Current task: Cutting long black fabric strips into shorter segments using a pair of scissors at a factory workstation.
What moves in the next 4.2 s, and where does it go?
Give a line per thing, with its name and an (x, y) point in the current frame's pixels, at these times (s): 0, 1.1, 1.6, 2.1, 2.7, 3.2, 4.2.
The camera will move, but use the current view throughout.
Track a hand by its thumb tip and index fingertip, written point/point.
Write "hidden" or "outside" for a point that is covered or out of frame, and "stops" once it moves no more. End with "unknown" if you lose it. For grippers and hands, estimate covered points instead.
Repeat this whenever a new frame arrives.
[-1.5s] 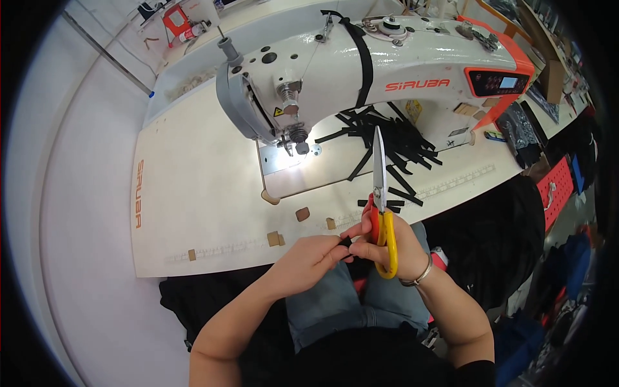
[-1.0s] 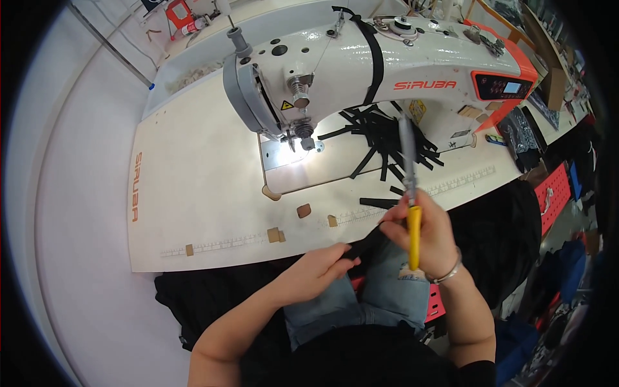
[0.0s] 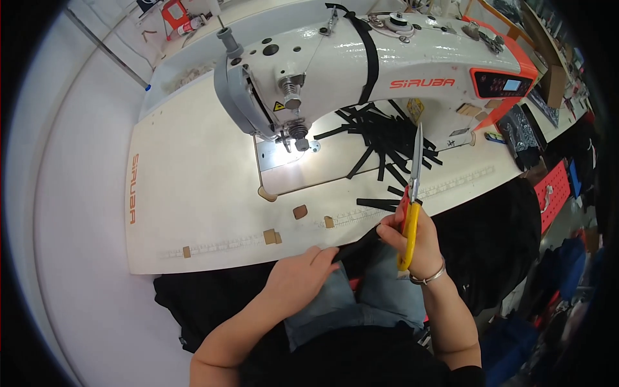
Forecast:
scissors with yellow and red handles: (412, 196) (400, 196) (384, 215) (399, 210) (352, 274) (348, 268) (392, 179)
bunch of long black fabric strips: (354, 247) (343, 232) (337, 227) (340, 224) (344, 222) (342, 224) (319, 232)
left hand: (334, 270)/(332, 252) (324, 248)/(318, 252) (317, 241)/(311, 246) (320, 238)/(316, 244) (325, 237)/(318, 245) (328, 237)/(317, 244) (315, 237)/(317, 245)
right hand: (380, 232)/(396, 220) (376, 220)/(390, 213) (395, 236)/(408, 226) (394, 253)/(407, 234) (352, 300)/(349, 293) (343, 290)/(348, 291) (398, 203)/(424, 199)

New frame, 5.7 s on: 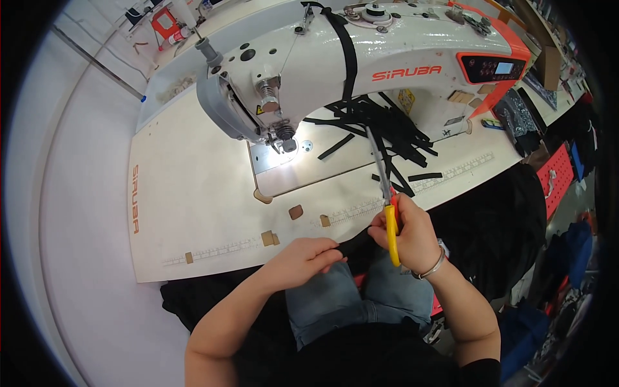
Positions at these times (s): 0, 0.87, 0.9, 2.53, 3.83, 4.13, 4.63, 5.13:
scissors with yellow and red handles: (388, 196) (363, 185) (360, 185) (346, 268) (377, 189) (364, 190) (376, 186) (368, 179)
bunch of long black fabric strips: (352, 243) (338, 228) (338, 228) (341, 224) (328, 229) (344, 231) (348, 235) (336, 230)
left hand: (339, 254)/(337, 263) (318, 238)/(313, 245) (319, 238)/(313, 244) (316, 239)/(315, 247) (322, 235)/(323, 243) (338, 238)/(339, 245) (337, 245)/(338, 251) (316, 246)/(315, 249)
right hand: (374, 231)/(388, 214) (371, 212)/(384, 197) (372, 212)/(384, 197) (338, 293)/(349, 293) (377, 229)/(394, 215) (346, 237)/(355, 218) (362, 229)/(373, 213) (372, 211)/(383, 198)

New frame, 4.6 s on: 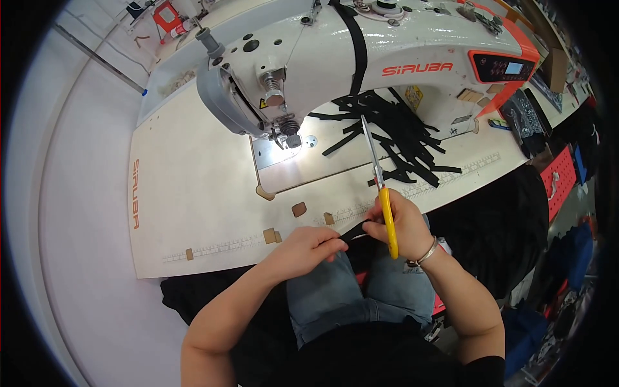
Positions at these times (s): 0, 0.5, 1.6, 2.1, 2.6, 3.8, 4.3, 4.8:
scissors with yellow and red handles: (381, 184) (373, 176) (365, 287) (355, 279) (347, 270) (384, 200) (370, 201) (367, 188)
bunch of long black fabric strips: (352, 233) (340, 228) (341, 227) (344, 225) (343, 225) (320, 231) (335, 223) (351, 235)
left hand: (341, 243)/(341, 250) (319, 244)/(318, 247) (314, 242)/(313, 246) (320, 241)/(316, 244) (321, 240)/(318, 244) (316, 239)/(312, 244) (331, 232)/(329, 238) (345, 244)/(343, 245)
right hand: (366, 227)/(378, 211) (377, 209)/(388, 196) (363, 314)/(364, 305) (350, 305)/(352, 299) (341, 296)/(341, 288) (384, 219)/(411, 214) (376, 235)/(394, 216) (364, 230)/(374, 211)

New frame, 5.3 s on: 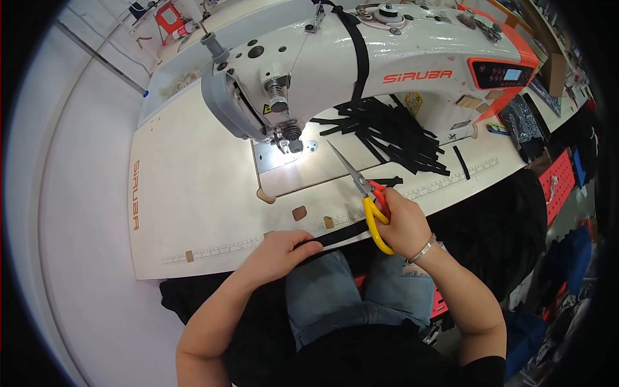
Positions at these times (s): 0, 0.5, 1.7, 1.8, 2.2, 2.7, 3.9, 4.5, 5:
scissors with yellow and red handles: (367, 191) (371, 186) (347, 279) (349, 276) (349, 269) (352, 268) (372, 173) (364, 186) (377, 180)
bunch of long black fabric strips: (339, 234) (339, 230) (340, 228) (341, 228) (340, 228) (326, 234) (329, 230) (343, 234) (340, 235)
left hand: (315, 247)/(313, 249) (317, 241)/(312, 243) (314, 243)/(309, 247) (316, 242)/(310, 247) (317, 242)/(312, 248) (318, 242)/(311, 248) (321, 236)/(317, 244) (341, 240)/(338, 244) (314, 243)/(313, 251)
right hand: (371, 220)/(384, 204) (379, 214)/(393, 197) (341, 303)/(344, 302) (344, 299)/(342, 299) (343, 291)/(348, 294) (346, 284)/(357, 303) (371, 198)/(387, 195) (353, 233)/(363, 212) (372, 219)/(382, 200)

